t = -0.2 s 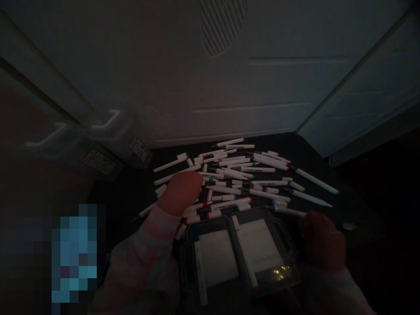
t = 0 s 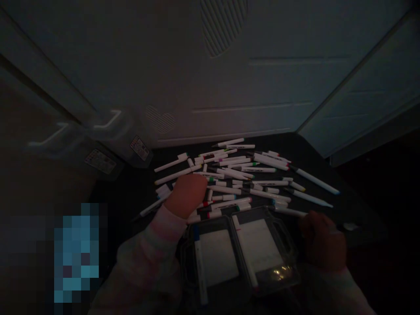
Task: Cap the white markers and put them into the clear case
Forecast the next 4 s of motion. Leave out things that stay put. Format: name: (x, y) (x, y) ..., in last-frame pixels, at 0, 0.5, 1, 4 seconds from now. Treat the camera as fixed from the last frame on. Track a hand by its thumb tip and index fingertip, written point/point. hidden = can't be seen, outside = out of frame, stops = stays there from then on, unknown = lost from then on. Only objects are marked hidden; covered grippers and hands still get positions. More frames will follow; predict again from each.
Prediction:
left hand: (201, 188)/(201, 191) (196, 157)/(194, 165) (220, 171)/(215, 171) (221, 169)/(218, 167)

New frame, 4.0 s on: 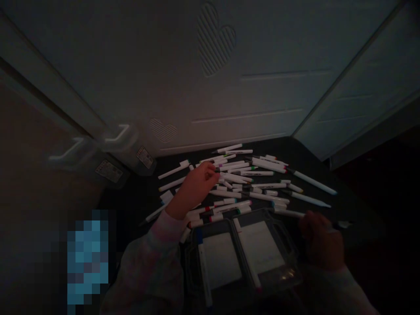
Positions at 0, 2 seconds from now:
left hand: (220, 174)/(218, 172) (221, 176)/(224, 181)

